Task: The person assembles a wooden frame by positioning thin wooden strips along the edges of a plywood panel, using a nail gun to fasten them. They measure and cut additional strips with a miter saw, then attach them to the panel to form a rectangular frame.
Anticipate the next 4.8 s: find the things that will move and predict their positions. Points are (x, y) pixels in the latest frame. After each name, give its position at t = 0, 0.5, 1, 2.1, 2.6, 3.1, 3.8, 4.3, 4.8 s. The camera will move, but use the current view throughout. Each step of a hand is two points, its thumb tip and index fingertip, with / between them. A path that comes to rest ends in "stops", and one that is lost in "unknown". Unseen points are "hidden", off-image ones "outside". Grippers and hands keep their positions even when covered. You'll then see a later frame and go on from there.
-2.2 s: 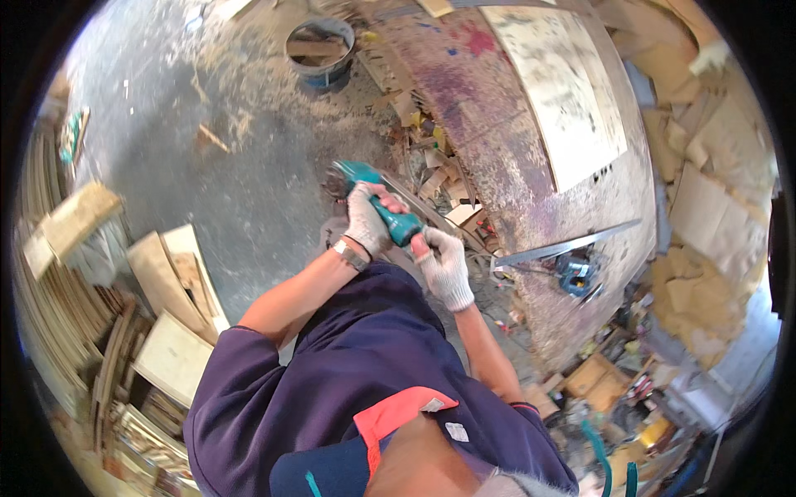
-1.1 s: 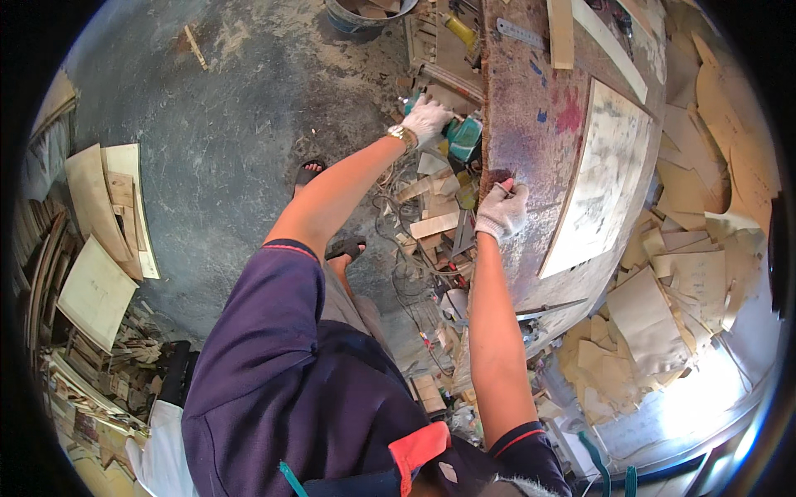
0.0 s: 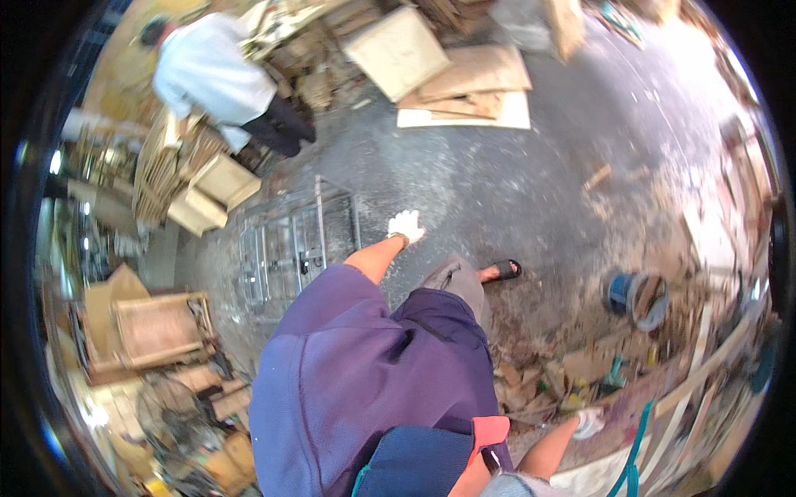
left hand: (422, 233)/(414, 218) (372, 286)/(366, 290) (309, 221)/(317, 226) (265, 114)/(275, 115) (261, 93)/(265, 98) (265, 89)/(262, 90) (259, 132)/(257, 132) (264, 122)/(260, 122) (268, 115)/(265, 122)
right hand: (603, 410)/(599, 418) (541, 273)/(538, 279) (430, 152)/(432, 149) (390, 97)/(395, 93) (412, 138)/(418, 141) (386, 116)/(390, 122) (307, 148)/(308, 156) (281, 168)/(286, 176) (281, 173)/(283, 175)

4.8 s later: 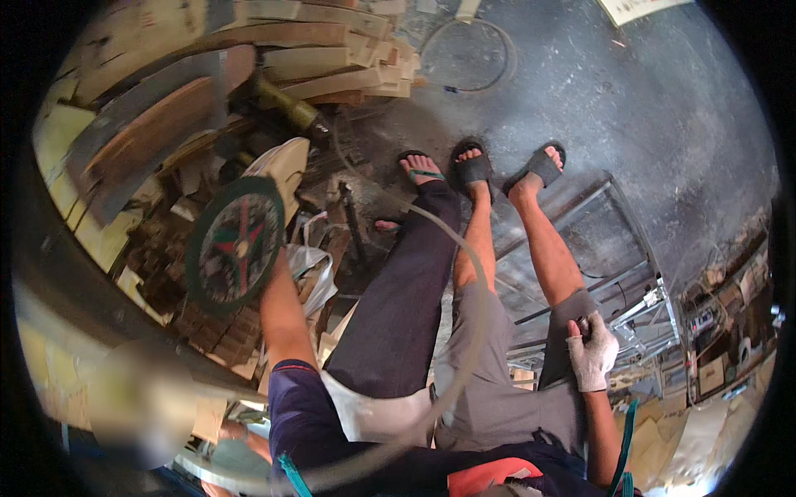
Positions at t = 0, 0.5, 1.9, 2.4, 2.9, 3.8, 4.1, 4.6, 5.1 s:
yellow-green nail gun: (281, 101) (281, 101) (299, 266) (529, 190) (740, 139) (651, 412) (681, 425) hidden hidden
small metal air coupler: (585, 326) (576, 330) (648, 365) hidden hidden hidden hidden hidden hidden
left hand: (270, 193)/(278, 201) (260, 182)/(275, 182) (334, 223)/(343, 202) (663, 103)/(651, 111) (730, 101)/(721, 87) (607, 384)/(607, 368) (641, 401)/(646, 381) unknown
right hand: (571, 325)/(586, 329) (563, 327)/(580, 333) (639, 375)/(649, 363) (762, 312)/(759, 305) (767, 294)/(762, 293) unknown

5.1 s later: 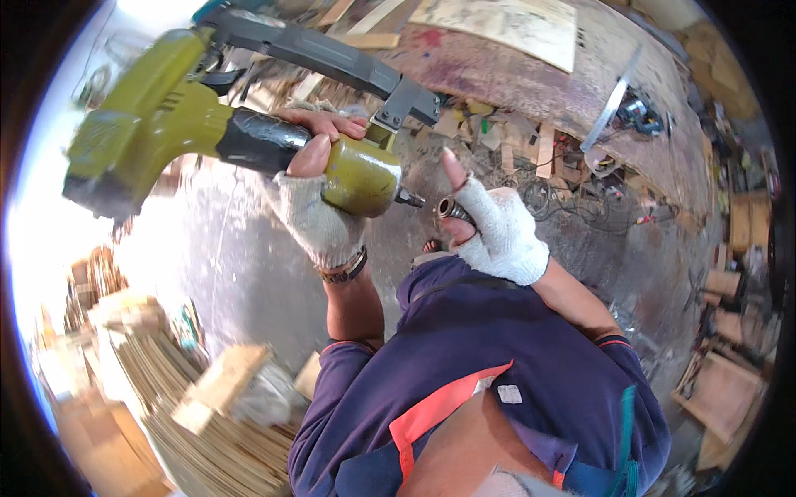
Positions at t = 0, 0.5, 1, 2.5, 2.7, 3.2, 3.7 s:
yellow-green nail gun: (230, 130) outside (577, 55) (613, 88) (616, 86) (612, 78) (612, 78)
small metal air coupler: (450, 209) (493, 51) hidden hidden hidden hidden hidden
short wooden strip: (354, 41) (354, 41) (354, 41) (354, 41) (354, 41) (328, 42) (390, 27)
left hand: (323, 150)/(306, 112) outside (576, 90)/(569, 91) (449, 76)/(443, 76) (430, 82)/(425, 85) (344, 62)/(346, 69) (422, 53)/(422, 58)
right hand: (445, 228)/(441, 146) (478, 58)/(494, 10) (551, 109)/(561, 106) (596, 118)/(620, 127) (605, 120)/(628, 126) (531, 82)/(544, 74) (481, 74)/(483, 51)

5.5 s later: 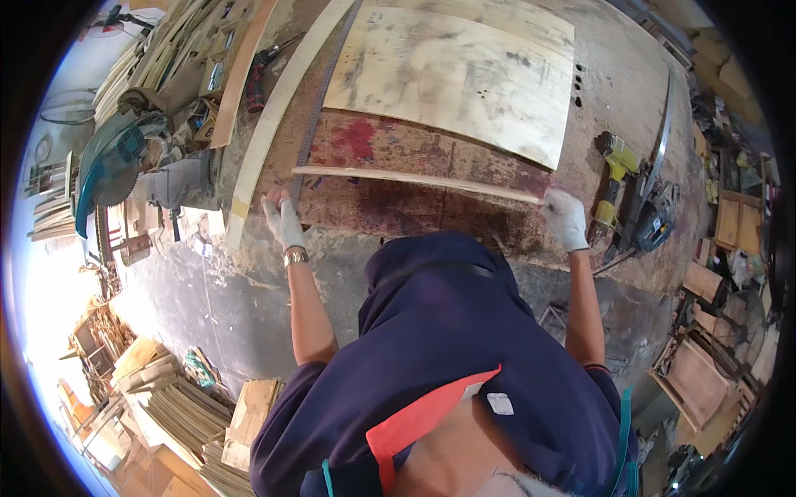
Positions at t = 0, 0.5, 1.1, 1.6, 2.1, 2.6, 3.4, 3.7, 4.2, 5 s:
short wooden strip: (420, 180) (416, 165) (433, 163) (426, 156) (437, 145) (433, 155) (455, 160) (447, 156) (451, 155) (464, 163)
stained plywood panel: (450, 77) (450, 77) (460, 78) (455, 80) (460, 79) (451, 82) (474, 99) stops
left hand: (278, 198)/(266, 193) (306, 159)/(303, 157) (324, 144)/(321, 143) (332, 130)/(327, 129) (339, 104)/(336, 105) (337, 124)/(324, 112) (341, 126)/(340, 116) (331, 123)/(333, 116) (326, 120)/(329, 111) (319, 121)/(318, 118)
right hand: (541, 210)/(544, 206) (534, 186)/(541, 181) (555, 135)/(559, 149) (562, 135)/(566, 154) (556, 142)/(558, 162) (560, 151)/(555, 168) (591, 174)/(582, 188) (588, 173)/(580, 179) (579, 180)/(570, 186) (560, 192)/(568, 184)

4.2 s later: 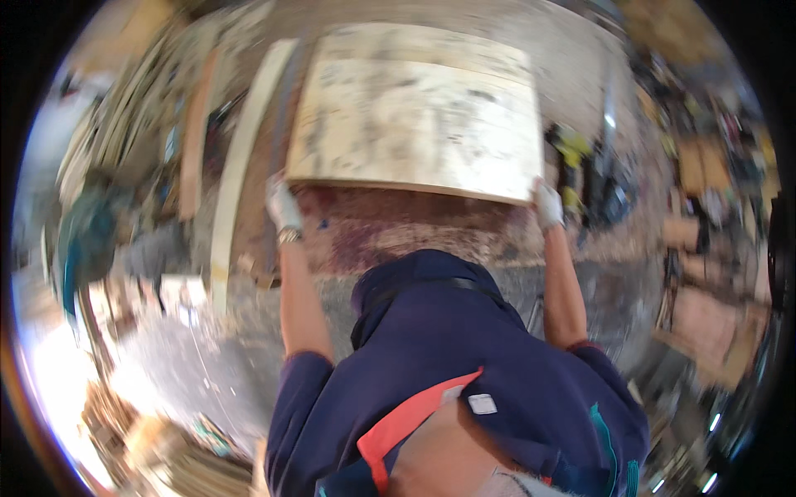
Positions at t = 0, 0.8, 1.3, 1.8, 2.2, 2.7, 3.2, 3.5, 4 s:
short wooden strip: (410, 189) (412, 191) (420, 188) (416, 190) (414, 188) (417, 187) (423, 188) (463, 195) (469, 195)
stained plywood panel: (417, 124) (423, 126) (430, 121) (424, 131) (423, 135) (421, 133) (441, 133) (443, 133) (448, 133)
left hand: (285, 179)/(286, 170) (278, 182)/(277, 178) (285, 179)/(285, 165) (274, 179)/(272, 169) (273, 170)/(274, 175) (273, 171)/(271, 178) (471, 187)/(478, 166) (513, 195)/(523, 190) (517, 195)/(525, 192)
right hand: (536, 176)/(530, 184) (521, 194)/(527, 184) (525, 198)/(521, 176) (531, 193)/(533, 189) (528, 192)/(526, 199) (527, 191)/(526, 199) (519, 208)/(517, 197) (507, 202)/(505, 190) (505, 201)/(501, 191)

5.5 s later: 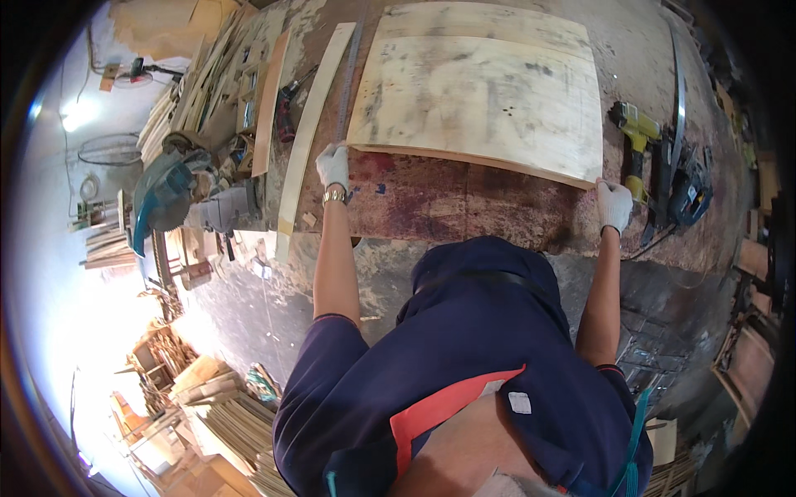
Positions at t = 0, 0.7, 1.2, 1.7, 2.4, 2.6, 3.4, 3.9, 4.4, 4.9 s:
yellow-green nail gun: (636, 147) (636, 147) (636, 147) (636, 147) (637, 147) (635, 145) (652, 217) (642, 207) (640, 206) (607, 221)
small metal air coupler: hidden hidden hidden hidden hidden hidden (631, 332) (627, 320) (610, 326) (586, 332)
left hand: (343, 145)/(346, 148) (347, 137)/(346, 143) (351, 139)/(349, 143) (356, 130)/(348, 134) (552, 180)/(554, 154) (548, 177)/(555, 157) (562, 177)/(566, 161) (564, 176)/(568, 158) (536, 168)/(545, 147) (524, 169)/(536, 146)
right hand: (601, 179)/(605, 186) (601, 180)/(600, 186) (602, 181)/(599, 186) (600, 180)/(598, 185) (620, 167)/(636, 162) (620, 156)/(652, 144) (648, 212)/(646, 211) (636, 201)/(634, 204) (632, 200)/(630, 199) (596, 230)/(597, 211)

